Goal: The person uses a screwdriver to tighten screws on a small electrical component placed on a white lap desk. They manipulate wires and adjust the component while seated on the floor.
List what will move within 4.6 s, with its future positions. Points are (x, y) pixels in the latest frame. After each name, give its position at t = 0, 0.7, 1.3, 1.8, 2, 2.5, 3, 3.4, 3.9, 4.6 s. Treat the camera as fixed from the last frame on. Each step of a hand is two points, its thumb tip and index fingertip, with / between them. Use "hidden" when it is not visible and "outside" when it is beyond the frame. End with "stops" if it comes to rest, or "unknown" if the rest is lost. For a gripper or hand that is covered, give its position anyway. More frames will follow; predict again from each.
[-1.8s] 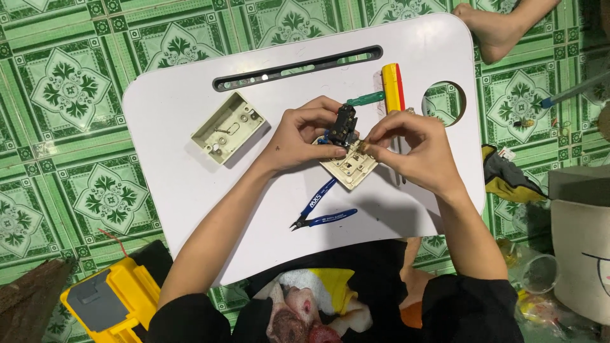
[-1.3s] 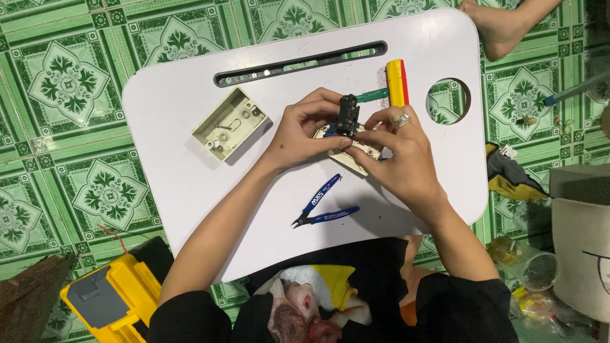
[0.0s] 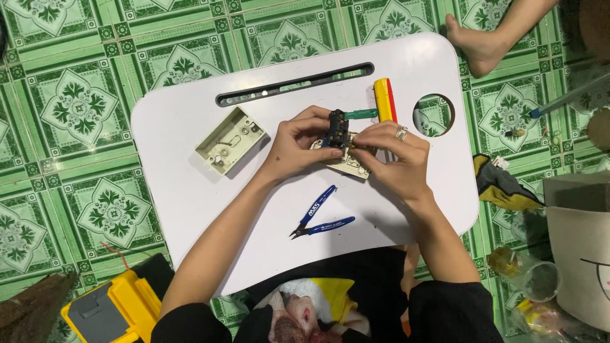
cream socket faceplate with black modules and wires: (340, 150) (340, 153) (341, 152) (342, 151) (341, 153) (336, 147) (332, 143) (336, 138) (341, 133) (338, 128)
left hand: (342, 157)/(342, 127) (342, 157)/(343, 129) (343, 156)/(344, 128) (345, 159)/(344, 131) (346, 159)/(345, 133) (345, 151)/(340, 128) (342, 159)/(336, 131) (335, 156)/(325, 114) (341, 146)/(330, 111) (331, 147)/(327, 115)
right hand: (351, 148)/(352, 139) (349, 153)/(346, 160) (349, 147)/(351, 148) (355, 145)/(354, 134) (352, 145)/(352, 137) (344, 151)/(348, 139) (350, 149)/(349, 136) (354, 148)/(352, 138) (353, 149)/(349, 142) (353, 141)/(347, 145)

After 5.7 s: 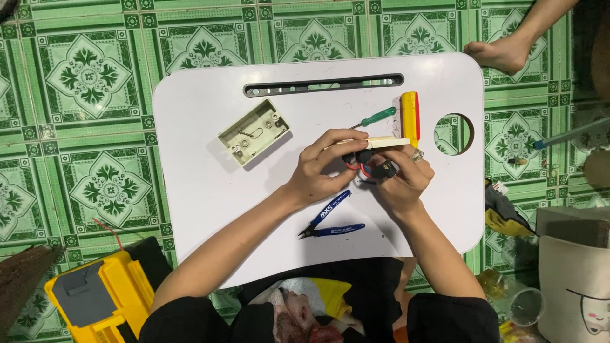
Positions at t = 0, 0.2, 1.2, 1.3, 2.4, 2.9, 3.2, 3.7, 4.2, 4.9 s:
cream socket faceplate with black modules and wires: (374, 153) (372, 154) (366, 159) (366, 158) (356, 155) (357, 155) (363, 155) (358, 151) stops
large yellow and red screwdriver: (411, 128) (411, 128) (411, 128) (411, 128) (411, 128) (467, 132) (509, 172) (456, 197) (426, 162) (423, 159)
left hand: (363, 160)/(368, 144) (362, 160)/(368, 143) (372, 184)/(383, 147) (369, 176)/(378, 144) (357, 168)/(357, 157) (357, 171)/(361, 157) (364, 178)/(364, 154) (363, 170)/(357, 152) (352, 164)/(357, 149) (355, 170)/(359, 142)
right hand: (376, 151)/(379, 156) (375, 149)/(378, 156) (370, 161)/(385, 127) (366, 161)/(386, 126) (425, 165)/(443, 147) (464, 135)/(483, 105) (523, 169)/(526, 143) (457, 199)/(479, 182) (425, 162)/(448, 133) (419, 160)/(439, 130)

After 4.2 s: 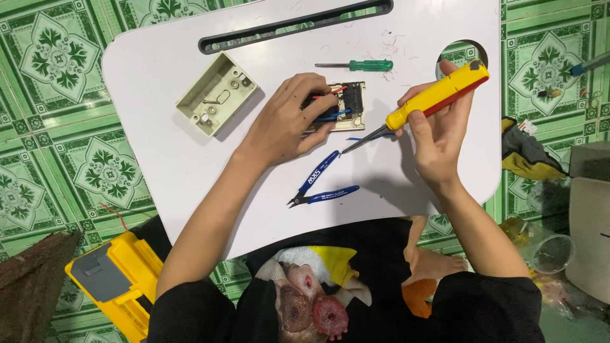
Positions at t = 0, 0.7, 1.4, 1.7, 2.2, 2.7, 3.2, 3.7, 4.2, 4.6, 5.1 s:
large yellow and red screwdriver: (419, 106) (415, 103) (461, 112) (470, 113) (452, 124) (423, 100) (392, 108) (381, 97) (365, 99) (374, 110) (371, 106)
left hand: (333, 120)/(333, 101) (335, 127)/(333, 92) (362, 167)/(347, 142) (361, 162)/(349, 149) (353, 147)/(343, 137) (336, 133)/(332, 110) (328, 123)/(331, 110) stops
right hand: (416, 107)/(445, 65) (410, 105)/(433, 63) (459, 116)/(494, 69) (471, 115)/(509, 66) (385, 144)/(424, 82) (369, 121)/(383, 94) (356, 120)/(367, 97) (345, 116)/(343, 99) (341, 117)/(341, 110) (352, 116)/(357, 110) (340, 119)/(348, 104)

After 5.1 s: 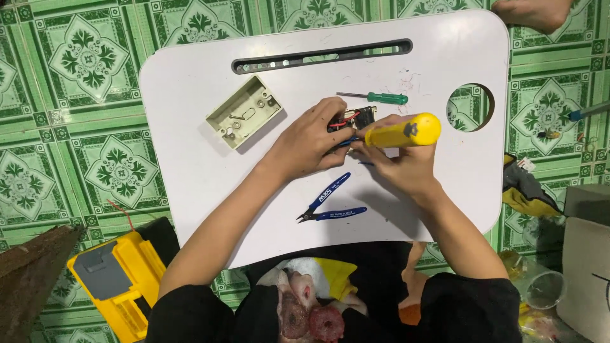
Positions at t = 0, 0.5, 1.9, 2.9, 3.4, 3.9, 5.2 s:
large yellow and red screwdriver: (390, 134) (385, 135) (401, 152) (394, 165) (380, 172) (379, 161) (385, 175)
right hand: (360, 143)/(369, 131) (355, 150)/(357, 138) (359, 151)/(367, 146) (381, 171)/(419, 157) (369, 190)/(397, 164) (391, 194)/(389, 154) (370, 191)/(396, 185)

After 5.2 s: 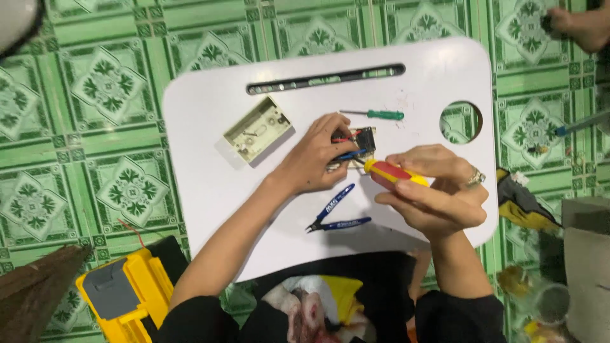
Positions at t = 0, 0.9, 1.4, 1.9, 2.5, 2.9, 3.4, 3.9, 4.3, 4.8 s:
large yellow and red screwdriver: (387, 174) (392, 157) (383, 161) (382, 169) (382, 166) (384, 164) (383, 168) (374, 163) (375, 167) (392, 182)
left hand: (346, 164)/(356, 149) (347, 161)/(362, 128) (345, 160)/(357, 108) (346, 162)/(367, 116) (350, 161)/(365, 120) stops
right hand: (374, 189)/(397, 182) (387, 180)/(403, 149) (375, 174)/(393, 163) (374, 179)/(400, 174) (408, 173)/(409, 165) (406, 184)/(411, 161) (407, 181)/(410, 167) (390, 170)/(403, 163) (387, 178)/(396, 170) (396, 192)/(413, 182)

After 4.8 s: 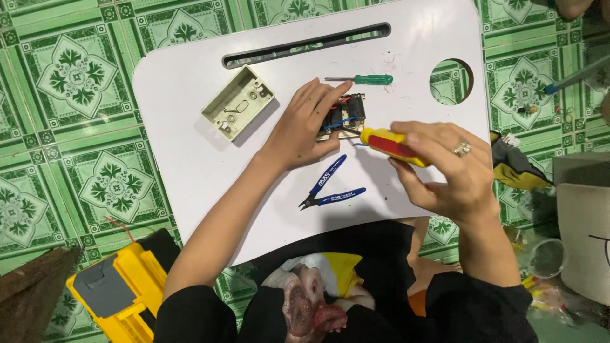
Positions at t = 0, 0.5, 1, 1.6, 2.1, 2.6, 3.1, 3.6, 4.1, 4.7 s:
large yellow and red screwdriver: (386, 143) (447, 108) (430, 96) (393, 102) stops
left hand: (338, 132)/(350, 85) (342, 133)/(348, 86) (344, 138)/(353, 98) (353, 141)/(345, 106) (341, 139)/(341, 108) (330, 118)/(340, 107) (332, 128)/(347, 110) (338, 137)/(348, 103) (336, 149)/(351, 109) (350, 138)/(356, 127)
right hand: (391, 155)/(409, 139) (474, 114)/(506, 102) (444, 112)/(464, 92) (360, 133)/(359, 106) (350, 135)/(357, 123) (348, 126)/(363, 117) (345, 119)/(358, 108) (365, 127)/(356, 113) (362, 141)/(359, 127) (401, 116)/(413, 92)

